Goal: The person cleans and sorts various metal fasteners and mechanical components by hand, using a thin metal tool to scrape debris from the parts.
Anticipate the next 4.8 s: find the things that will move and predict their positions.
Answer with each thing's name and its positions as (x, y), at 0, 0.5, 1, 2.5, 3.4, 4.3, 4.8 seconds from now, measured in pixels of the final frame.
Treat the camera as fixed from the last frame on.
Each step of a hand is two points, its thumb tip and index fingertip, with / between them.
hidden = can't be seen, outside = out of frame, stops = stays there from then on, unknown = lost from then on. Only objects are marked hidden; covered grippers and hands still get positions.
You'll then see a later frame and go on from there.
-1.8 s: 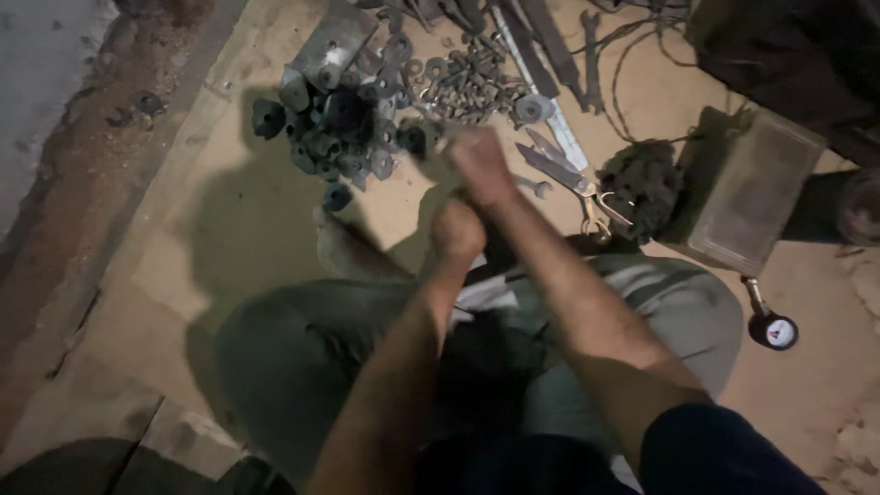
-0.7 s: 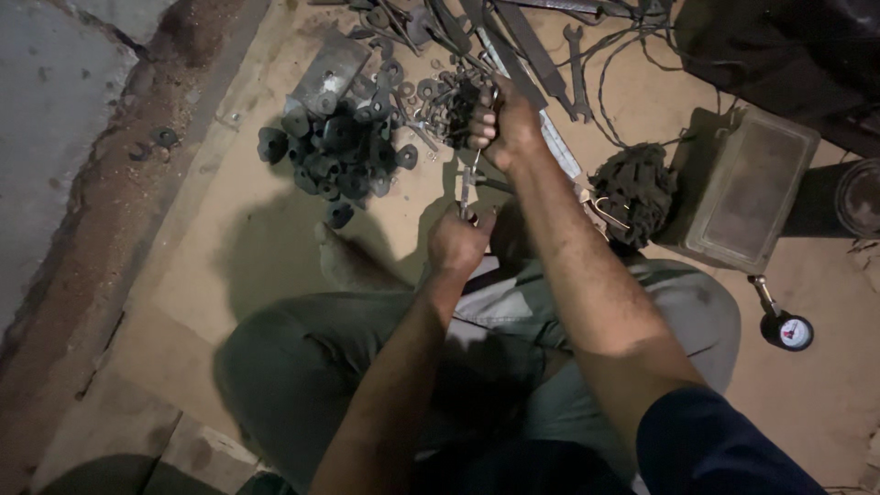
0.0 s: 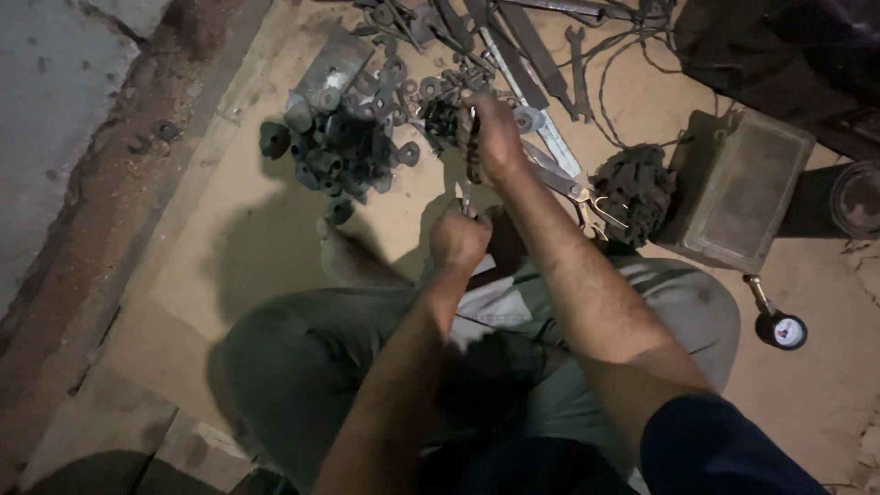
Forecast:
metal pliers: (465, 203) hidden hidden (475, 205) (486, 210) (477, 207) (473, 205)
small shiny wrench: (473, 140) hidden hidden (503, 138) stops
left hand: (490, 211)/(467, 217) (484, 206)/(474, 197) (488, 206)/(473, 202) (505, 220)/(482, 220) (511, 225)/(488, 221) (507, 209)/(493, 197) (509, 220)/(483, 226)
right hand: (471, 92)/(470, 124) (426, 207)/(433, 201) (441, 179)/(453, 178) (507, 77)/(507, 105) (502, 88)/(511, 113) (451, 224)/(458, 214) (517, 66)/(519, 106)

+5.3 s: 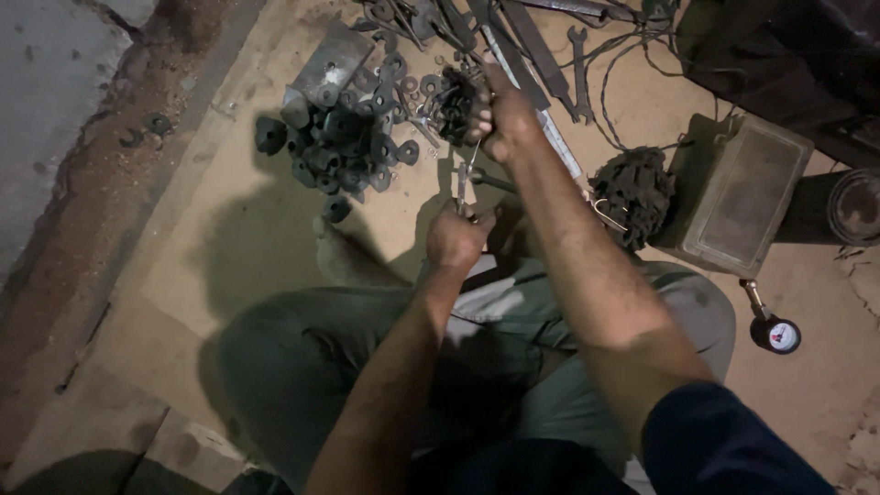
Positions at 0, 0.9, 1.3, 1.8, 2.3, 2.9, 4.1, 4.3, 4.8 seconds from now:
metal pliers: (462, 197) (458, 199) (457, 197) (455, 202) (452, 183) (455, 201) (453, 199) (454, 201) (443, 187)
right hand: (486, 52)/(489, 93) (449, 142)/(454, 144) (500, 63)/(499, 95) (473, 84)/(477, 105) (423, 240)/(425, 233) (493, 72)/(498, 102) (497, 68)/(497, 94) (485, 68)/(484, 96) (410, 244)/(414, 233)

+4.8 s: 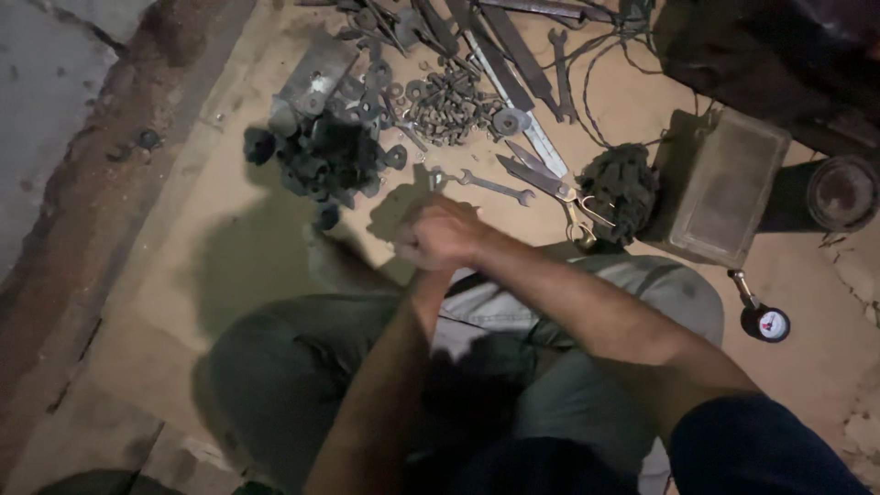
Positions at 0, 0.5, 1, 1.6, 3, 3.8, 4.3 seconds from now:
metal pliers: (436, 188) (453, 202) (452, 206) (442, 201) (457, 199) (451, 197) (447, 196)
small shiny wrench: (471, 130) (472, 128) (447, 142) (470, 128) (473, 125) (434, 175) (499, 97)
left hand: (473, 216)/(458, 204) (486, 217)/(459, 220) (482, 218)/(457, 220) (483, 215)/(455, 222) (491, 217)/(462, 214) (469, 207)/(458, 200) (483, 209)/(457, 217)
right hand: (404, 246)/(407, 235) (479, 64)/(472, 91) (437, 114)/(441, 128) (472, 71)/(471, 92) (457, 73)/(470, 103) (425, 185)/(437, 191) (500, 71)/(509, 93)

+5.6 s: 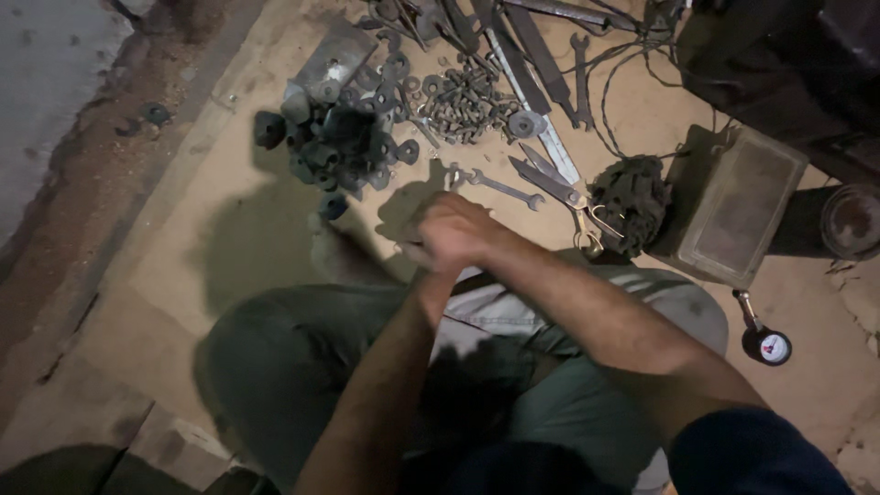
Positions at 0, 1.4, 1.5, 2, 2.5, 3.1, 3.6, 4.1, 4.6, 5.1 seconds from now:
metal pliers: (452, 186) (455, 206) (452, 186) (456, 200) (456, 201) (452, 201) (450, 199) (459, 199) stops
small shiny wrench: hidden hidden hidden (514, 104) (496, 134) (358, 248) (481, 171) (496, 168) stops
left hand: (391, 220)/(406, 212) (488, 222)/(463, 217) (485, 224)/(461, 214) (491, 219)/(462, 221) (494, 221)/(464, 225) (483, 234)/(460, 222) (487, 214)/(458, 216) (487, 209)/(466, 203) stops
right hand: (409, 248)/(416, 236) (440, 139)/(436, 133) (407, 220)/(404, 211) (522, 73)/(514, 72) (509, 84)/(501, 87) (371, 258)/(345, 231) (471, 162)/(474, 181) (468, 174)/(472, 181) (465, 166)/(471, 177) (465, 167)/(466, 177)

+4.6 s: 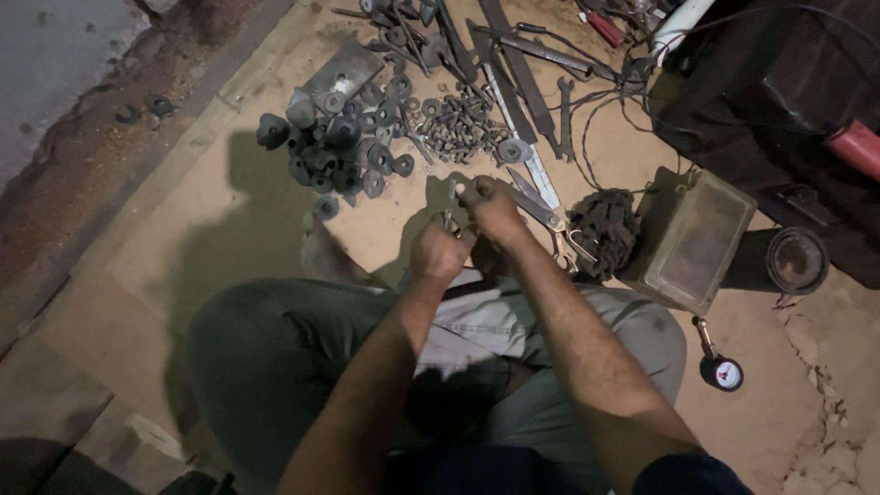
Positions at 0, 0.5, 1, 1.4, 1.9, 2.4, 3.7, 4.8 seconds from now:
metal pliers: (450, 219) (446, 217) (446, 211) (446, 209) (447, 211) (447, 211) (440, 200) (443, 212)
small shiny wrench: (483, 188) (481, 189) (496, 157) (516, 145) (494, 163) (483, 175) (409, 233) (472, 168)
right hand: (455, 187)/(460, 198) (455, 189)/(455, 198) (482, 163)/(480, 144) (500, 143)/(496, 152) (506, 139)/(494, 146) (494, 150)/(478, 157) (430, 248)/(427, 239) (479, 138)/(472, 155)

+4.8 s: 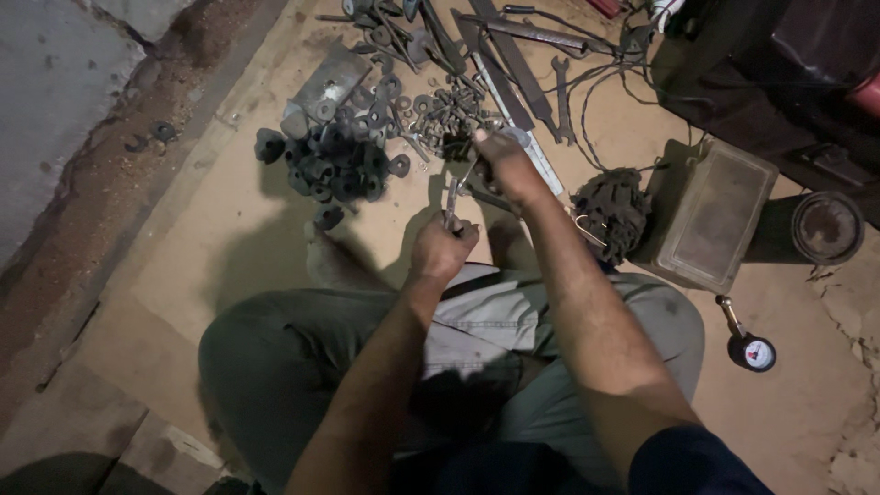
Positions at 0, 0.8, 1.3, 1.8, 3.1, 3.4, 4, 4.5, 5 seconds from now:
small shiny wrench: (473, 165) (486, 159) (486, 169) (466, 146) (486, 178) stops
right hand: (477, 134)/(473, 152) (497, 124)/(489, 137) (490, 140)/(482, 163) (451, 152)/(456, 145) (469, 185)/(472, 175) (464, 183)/(464, 186) (462, 184)/(465, 187) (460, 183)/(460, 179) (464, 189)/(467, 178)

